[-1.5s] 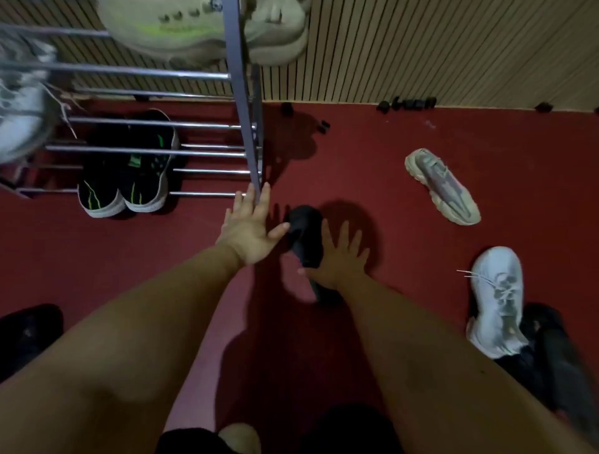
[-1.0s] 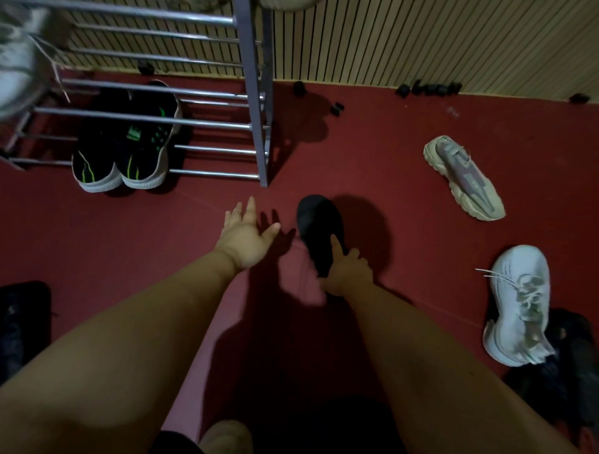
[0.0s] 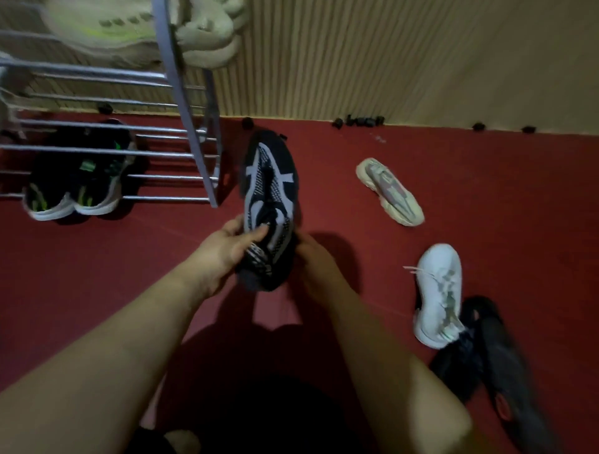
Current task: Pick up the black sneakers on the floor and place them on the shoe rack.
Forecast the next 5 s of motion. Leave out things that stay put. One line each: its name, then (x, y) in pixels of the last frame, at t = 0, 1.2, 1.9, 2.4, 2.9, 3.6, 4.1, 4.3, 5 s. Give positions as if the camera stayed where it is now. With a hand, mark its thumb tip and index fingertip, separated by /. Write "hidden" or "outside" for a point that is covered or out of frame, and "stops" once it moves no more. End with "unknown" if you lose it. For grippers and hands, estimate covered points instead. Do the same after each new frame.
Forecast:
black and grey mesh sneaker: (269, 211) (455, 310) (429, 315) (389, 273) (236, 311) outside outside outside outside
black sneaker with red heel tab: (510, 379) (516, 377) (501, 366) (389, 337) (380, 353) hidden hidden hidden hidden
left hand: (268, 230)/(265, 219) (448, 323)/(436, 270) (412, 322)/(426, 297) (387, 282)/(388, 261) (218, 303)/(236, 254) outside outside outside outside
right hand: (276, 245)/(267, 226) (486, 389)/(538, 382) (515, 382)/(496, 366) (405, 344)/(407, 326) (273, 310)/(246, 254) outside outside outside outside

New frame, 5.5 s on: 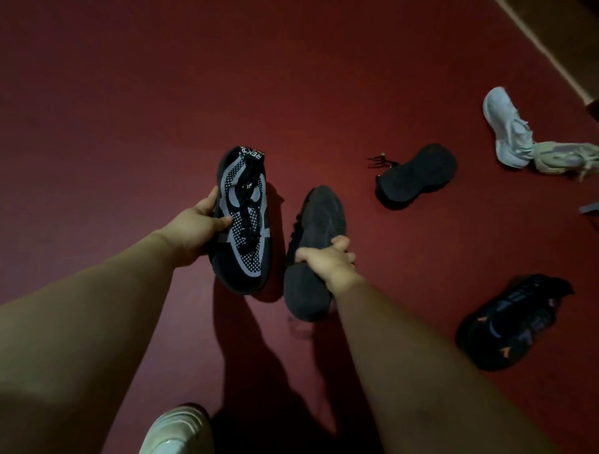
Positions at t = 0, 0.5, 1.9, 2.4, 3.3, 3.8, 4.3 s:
black and grey mesh sneaker: (241, 218) (301, 209) (411, 94) (384, 118) (413, 116) (518, 100) outside
black and grey mesh sneaker: (416, 175) (416, 175) (423, 171) (418, 177) (490, 134) (558, 172) outside
black sneaker with red heel tab: (315, 253) (386, 250) (403, 243) stops
left hand: (230, 222)/(226, 187) (283, 211)/(288, 174) (379, 103)/(377, 72) (360, 134)/(354, 110) (387, 129)/(385, 103) (485, 115)/(474, 93) outside
right hand: (293, 257)/(329, 241) (406, 271)/(385, 260) (453, 191)/(431, 147) (425, 172)/(405, 156) (522, 122)/(479, 134) (587, 164)/(556, 165) outside

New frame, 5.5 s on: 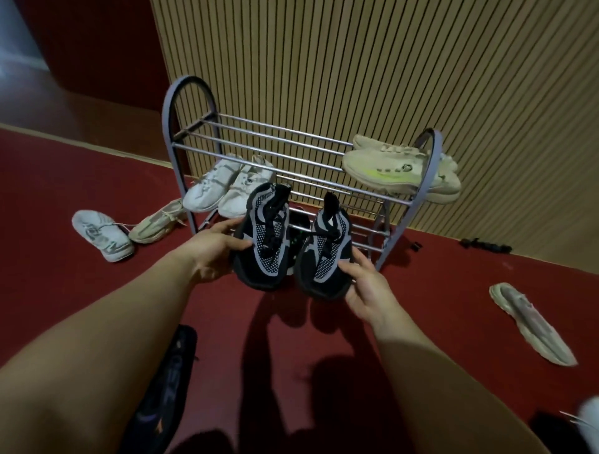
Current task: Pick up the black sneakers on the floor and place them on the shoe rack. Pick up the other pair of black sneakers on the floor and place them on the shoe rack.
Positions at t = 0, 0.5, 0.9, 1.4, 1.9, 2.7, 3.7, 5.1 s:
black and grey mesh sneaker: (265, 236) (283, 212) (289, 205) (283, 205) (285, 200) stops
black and grey mesh sneaker: (327, 248) (323, 217) (315, 213) (311, 210) (311, 203) stops
black sneaker with orange marks and grey lettering: (164, 393) (164, 393) (164, 393) (164, 393) (164, 393) (164, 393) (172, 392) outside
left hand: (251, 247)/(256, 221) (270, 207)/(271, 200) (289, 203)/(281, 178) (281, 240)/(289, 204) (285, 239)/(294, 203) (180, 288)/(166, 251) (101, 452)/(72, 416) outside
right hand: (336, 266)/(340, 245) (330, 227)/(339, 216) (321, 216)/(333, 209) (299, 245)/(308, 217) (305, 240)/(306, 216) (254, 286)/(264, 254) (176, 412)/(173, 369) (37, 382)/(56, 368)

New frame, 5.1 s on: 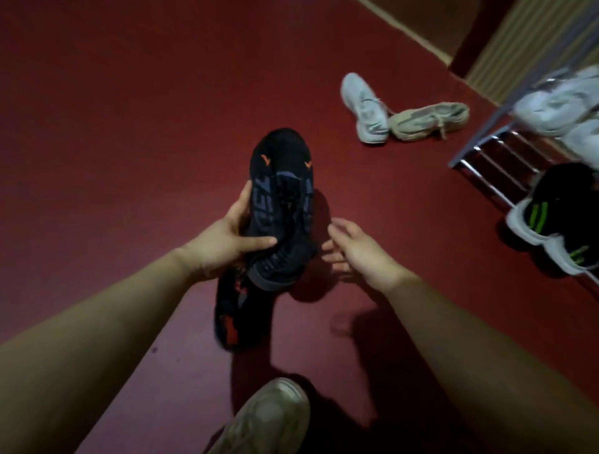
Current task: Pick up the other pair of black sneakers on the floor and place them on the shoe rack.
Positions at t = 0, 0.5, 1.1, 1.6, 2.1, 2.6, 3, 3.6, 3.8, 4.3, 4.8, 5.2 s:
black sneaker with red heel tab: (241, 309) (236, 284) (350, 239) stops
black sneaker with orange marks and grey lettering: (281, 208) (180, 242) (436, 241) outside outside outside outside outside outside hidden hidden outside
left hand: (275, 241)/(256, 178) (169, 275)/(138, 218) (462, 271)/(475, 208) outside outside outside outside outside unknown
right hand: (328, 226)/(330, 220) (265, 295)/(269, 272) (571, 316)/outside outside outside outside outside outside unknown

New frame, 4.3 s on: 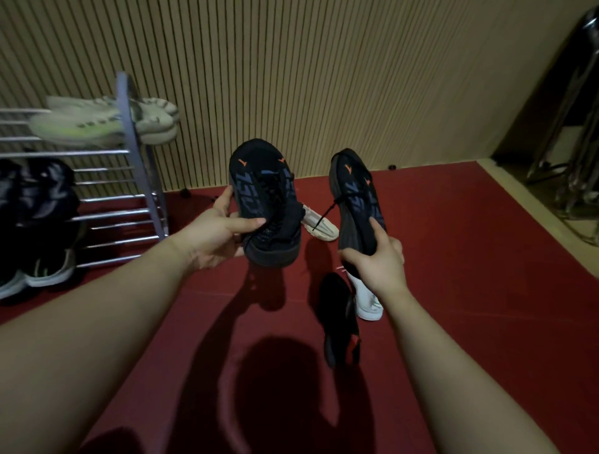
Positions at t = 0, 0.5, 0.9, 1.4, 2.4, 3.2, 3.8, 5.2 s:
black sneaker with orange marks and grey lettering: (266, 202) outside outside outside outside outside stops
black sneaker with orange marks and grey lettering: (358, 208) (102, 129) outside outside outside outside stops
left hand: (263, 224)/(240, 181) outside outside outside outside outside outside outside
right hand: (339, 248)/(371, 215) (109, 201)/(156, 130) outside outside outside outside outside outside

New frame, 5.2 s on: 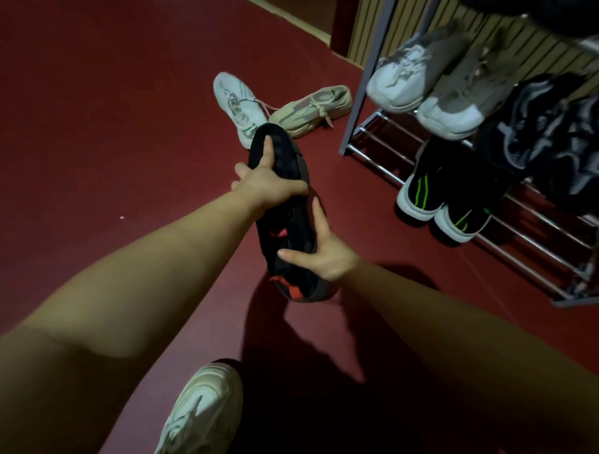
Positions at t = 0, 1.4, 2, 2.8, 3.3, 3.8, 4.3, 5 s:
black sneaker with red heel tab: (285, 213) outside outside outside outside outside hidden hidden
left hand: (310, 187)/(269, 136) outside outside outside outside outside unknown
right hand: (277, 251)/(315, 196) outside outside outside outside outside unknown

